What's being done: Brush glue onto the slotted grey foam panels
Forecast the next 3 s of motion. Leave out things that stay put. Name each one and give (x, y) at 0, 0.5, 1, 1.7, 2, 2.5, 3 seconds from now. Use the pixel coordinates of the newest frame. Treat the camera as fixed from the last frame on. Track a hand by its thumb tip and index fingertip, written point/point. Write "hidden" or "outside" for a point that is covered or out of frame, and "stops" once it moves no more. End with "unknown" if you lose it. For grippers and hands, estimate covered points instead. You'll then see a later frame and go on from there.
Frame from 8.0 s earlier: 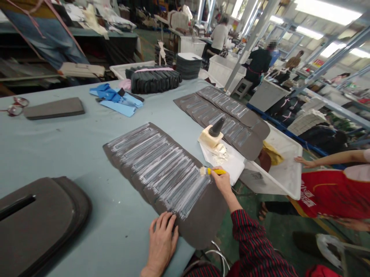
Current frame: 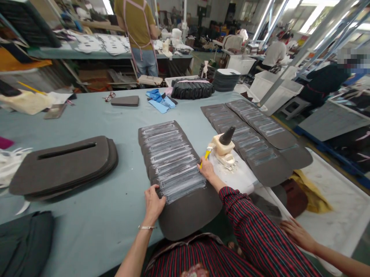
yellow-handled glue brush: (205, 157) (205, 158) (209, 156) (168, 178) (197, 166) (178, 177) (207, 166)
left hand: (162, 195)/(159, 186) (164, 194)/(160, 187) (164, 194)/(160, 188) (163, 192)/(162, 185) (163, 192)/(161, 186) (164, 199)/(162, 194) (166, 201)/(164, 195)
right hand: (199, 165)/(201, 161) (199, 165)/(201, 162) (201, 164)/(204, 162) (168, 178)/(167, 177) (197, 166)/(196, 166) (177, 178)/(175, 179) (206, 166)/(205, 167)

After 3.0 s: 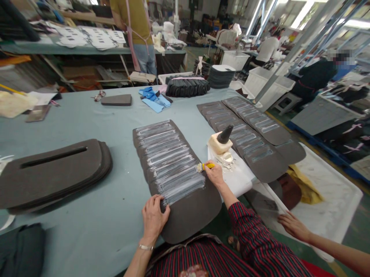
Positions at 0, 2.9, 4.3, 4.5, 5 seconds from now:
yellow-handled glue brush: (206, 166) (252, 188) (312, 130) (307, 127) (313, 126)
fanned stack of slotted grey foam panels: (182, 192) (214, 200) (299, 148) (295, 145) (291, 144)
right hand: (205, 166)/(204, 167) (244, 198)/(241, 194) (312, 137)/(306, 137) (307, 134)/(303, 133) (303, 134)/(304, 133)

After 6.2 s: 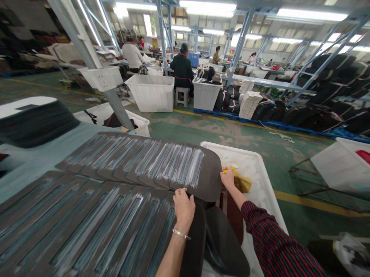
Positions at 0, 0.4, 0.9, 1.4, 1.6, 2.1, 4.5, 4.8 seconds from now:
yellow-handled glue brush: (228, 169) (227, 169) (227, 168) (228, 170) (226, 168) (173, 265) hidden hidden
left hand: (190, 195)/(187, 190) (189, 194)/(187, 189) (189, 195)/(185, 188) (187, 194)/(185, 195) (191, 203)/(190, 207) outside unknown

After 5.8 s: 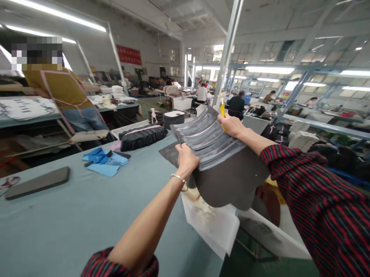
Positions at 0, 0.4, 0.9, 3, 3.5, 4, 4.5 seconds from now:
yellow-handled glue brush: (223, 111) (217, 115) (192, 131) hidden hidden outside outside
fanned stack of slotted grey foam panels: (215, 154) (214, 141) (190, 151) (165, 163) stops
left hand: (197, 158)/(188, 145) (203, 146)/(196, 139) (183, 154)/(177, 150) unknown
right hand: (221, 123)/(221, 121) (218, 124)/(217, 123) (194, 137)/(191, 137) unknown

